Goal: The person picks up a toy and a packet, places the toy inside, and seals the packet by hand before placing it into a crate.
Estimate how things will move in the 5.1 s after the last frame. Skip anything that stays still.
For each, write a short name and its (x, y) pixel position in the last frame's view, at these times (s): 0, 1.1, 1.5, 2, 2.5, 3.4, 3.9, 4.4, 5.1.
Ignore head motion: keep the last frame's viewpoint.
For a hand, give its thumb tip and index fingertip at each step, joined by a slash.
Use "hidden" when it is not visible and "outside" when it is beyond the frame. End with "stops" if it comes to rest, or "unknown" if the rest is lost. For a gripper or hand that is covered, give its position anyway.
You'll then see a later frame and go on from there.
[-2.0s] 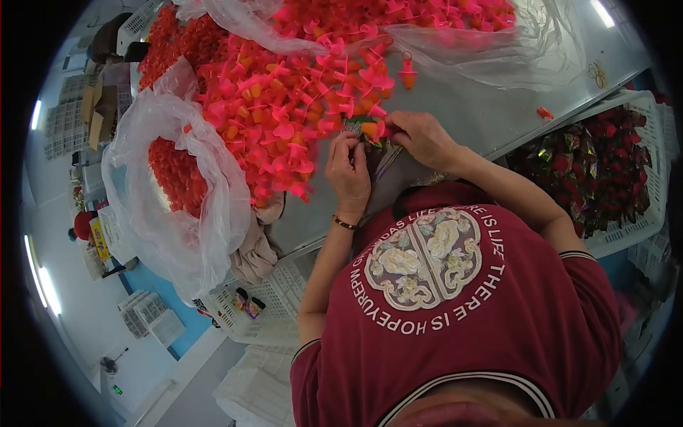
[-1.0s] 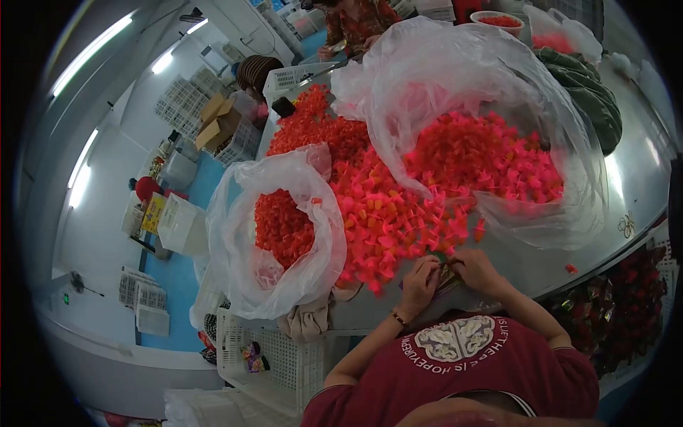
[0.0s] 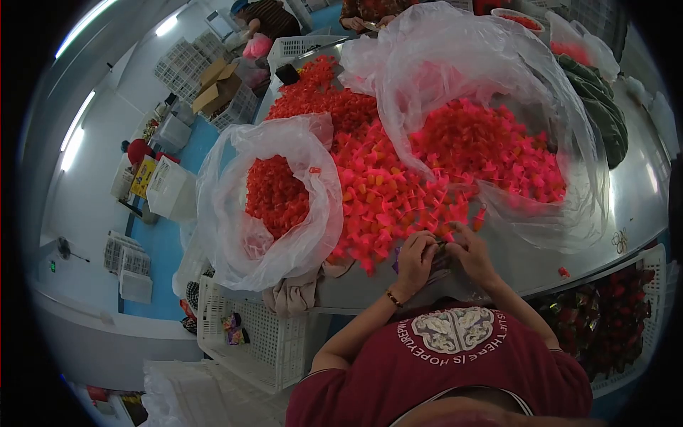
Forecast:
purple and green foil packet: (440, 259) (466, 242) (474, 242) (468, 245) (452, 227) (446, 231) (471, 246) hidden hidden
left hand: (433, 245)/(433, 242) (458, 260)/(467, 248) (464, 245)/(468, 232) (464, 242)/(462, 232) (440, 224)/(439, 224) (432, 226)/(432, 224) (439, 230)/(439, 228) (435, 251)/(436, 248) (429, 260)/(428, 256)
right hand: (451, 250)/(451, 227) (480, 237)/(469, 210) (491, 228)/(481, 204) (485, 234)/(470, 212) (475, 227)/(473, 207) (464, 225)/(462, 217) (492, 240)/(490, 232) (630, 282)/(628, 275) (624, 294)/(621, 296)

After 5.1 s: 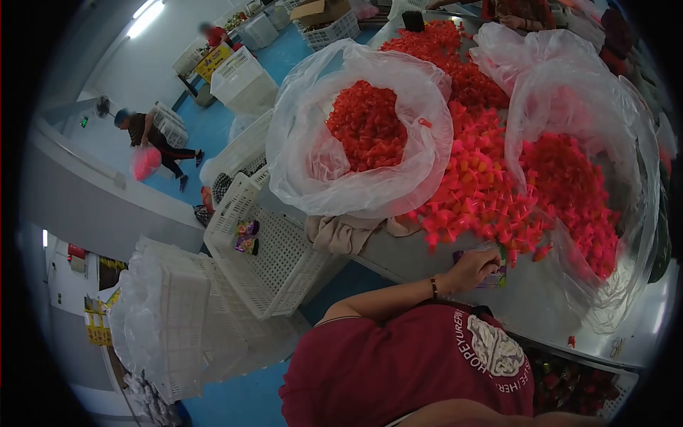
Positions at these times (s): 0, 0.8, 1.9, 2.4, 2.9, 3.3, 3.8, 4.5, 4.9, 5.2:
pink and orange toy: hidden hidden hidden (528, 275) (515, 276) (506, 264) (506, 255) (511, 257) (512, 261) (514, 263)
purple and green foil packet: (486, 271) (486, 271) (486, 271) (486, 271) (486, 271) (486, 261) (491, 267) (495, 268) (499, 265) (504, 266)
right hand: (593, 394)/(590, 394) outside (539, 242)/(544, 237) (539, 281)/(542, 274) (528, 278)/(529, 273) (521, 273)/(521, 272) (512, 271)/(511, 270) (514, 275)/(517, 273) stops

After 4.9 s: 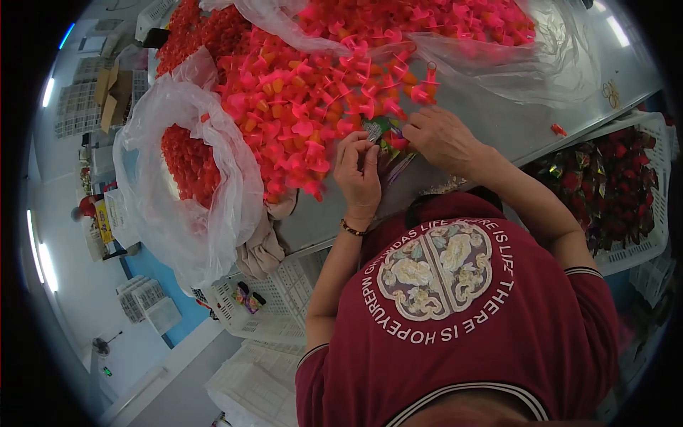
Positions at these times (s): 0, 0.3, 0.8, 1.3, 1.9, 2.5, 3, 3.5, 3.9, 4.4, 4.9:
purple and green foil packet: (386, 148) (393, 149) (393, 147) (384, 141) (373, 142) (381, 144) (440, 77) (586, 141) (611, 223) hidden hidden
left hand: (372, 146)/(368, 145) (374, 146)/(370, 144) (377, 131)/(372, 129) (373, 119)/(375, 113) (350, 123)/(354, 122) (353, 123)/(355, 122) (350, 130)/(354, 122) (399, 133)/(399, 119) (398, 152)/(397, 139) (397, 151)/(392, 139) (385, 146)/(383, 143)
right hand: (414, 138)/(414, 132) (411, 141)/(414, 138) (393, 131)/(392, 123) (401, 121)/(388, 113) (392, 118)/(391, 108) (380, 115)/(381, 108) (443, 52)/(439, 48) (575, 125)/(567, 120) (613, 223)/(612, 223) (576, 184)/(578, 202) (440, 76)/(431, 65)

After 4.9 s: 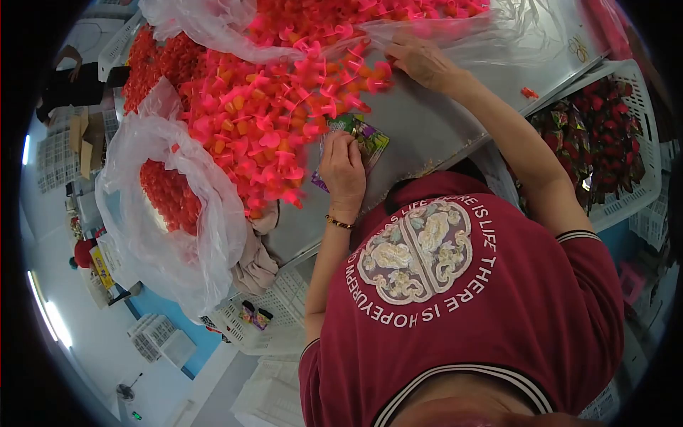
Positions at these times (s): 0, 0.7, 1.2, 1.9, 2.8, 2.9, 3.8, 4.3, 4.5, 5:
pink and orange toy: (379, 72) (354, 133) (359, 134) hidden hidden hidden hidden hidden hidden hidden
purple and green foil packet: (357, 147) (357, 153) (359, 147) (357, 145) (350, 141) (348, 137) (337, 126) (346, 132) (356, 120) (483, 58)
left hand: (353, 142)/(351, 140) (349, 146)/(345, 145) (345, 146)/(340, 143) (344, 136)/(342, 133) (328, 123)/(339, 119) (326, 122)/(334, 120) (312, 122)/(319, 123) (316, 123)/(320, 122) (291, 130)/(295, 123) (327, 138)/(328, 129)
right hand: (398, 61)/(387, 52) (369, 139)/(373, 124) (376, 131)/(371, 126) (358, 123)/(339, 96) (364, 122)/(320, 87) (368, 121)/(324, 86) (345, 111)/(339, 101) (349, 111)/(346, 102) (389, 109)/(368, 91) (515, 49)/(510, 47)

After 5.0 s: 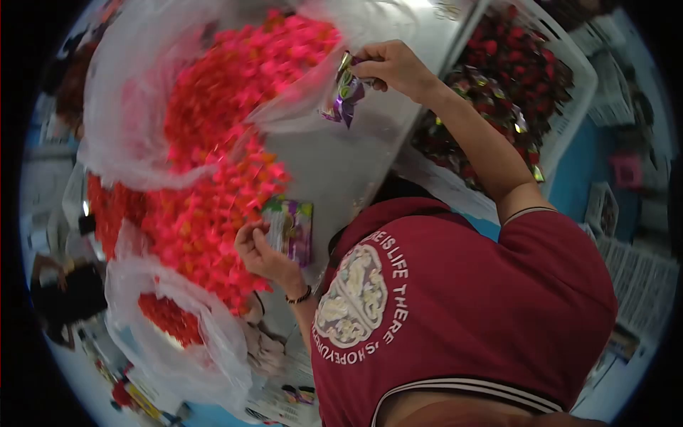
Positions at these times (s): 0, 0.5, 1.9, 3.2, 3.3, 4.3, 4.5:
purple and green foil packet: (344, 92) (516, 109) hidden hidden hidden hidden hidden
left hand: (255, 230)/(253, 224) (295, 218)/(287, 213) (284, 223)/(281, 225) (275, 227)/(272, 227) (274, 227)/(272, 228) (272, 219)/(268, 218) (269, 219)/(266, 218)
right hand: (359, 67)/(356, 68) (519, 104)/(521, 106) (269, 138)/(257, 135) (292, 201)/(277, 198) (293, 202)/(278, 199) (278, 200)/(244, 187) (274, 202)/(240, 184)

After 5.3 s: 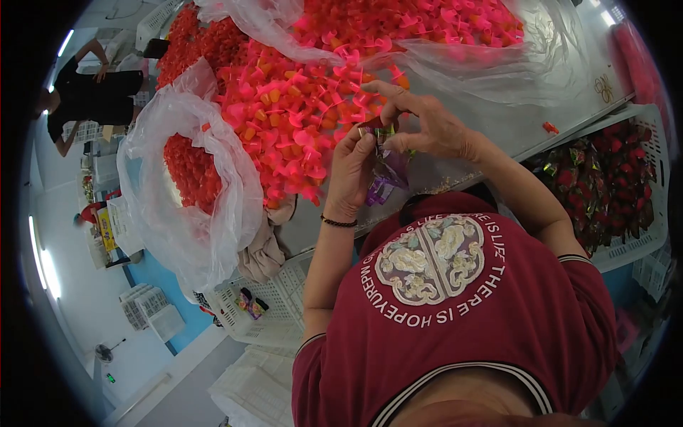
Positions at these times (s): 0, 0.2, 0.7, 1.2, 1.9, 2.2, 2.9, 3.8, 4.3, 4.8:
purple and green foil packet: (388, 158) (389, 154) (388, 146) (396, 158) (378, 147) (381, 154) (422, 89) (486, 121) (603, 181) hidden
left hand: (367, 133)/(378, 126) (372, 137)/(375, 125) (378, 137)/(371, 123) (376, 137)/(378, 130) (358, 136)/(356, 133) (362, 138)/(359, 136) (341, 142)/(345, 139) (438, 134)/(436, 108) (390, 165)/(382, 151) (396, 160)/(390, 145)
right hand: (398, 135)/(366, 91) (401, 135)/(366, 88) (396, 129)/(368, 90) (397, 131)/(371, 97) (379, 134)/(379, 117) (383, 143)/(385, 134) (453, 79)/(457, 73) (506, 115)/(508, 106) (605, 179)/(603, 179) (609, 167)/(616, 178)

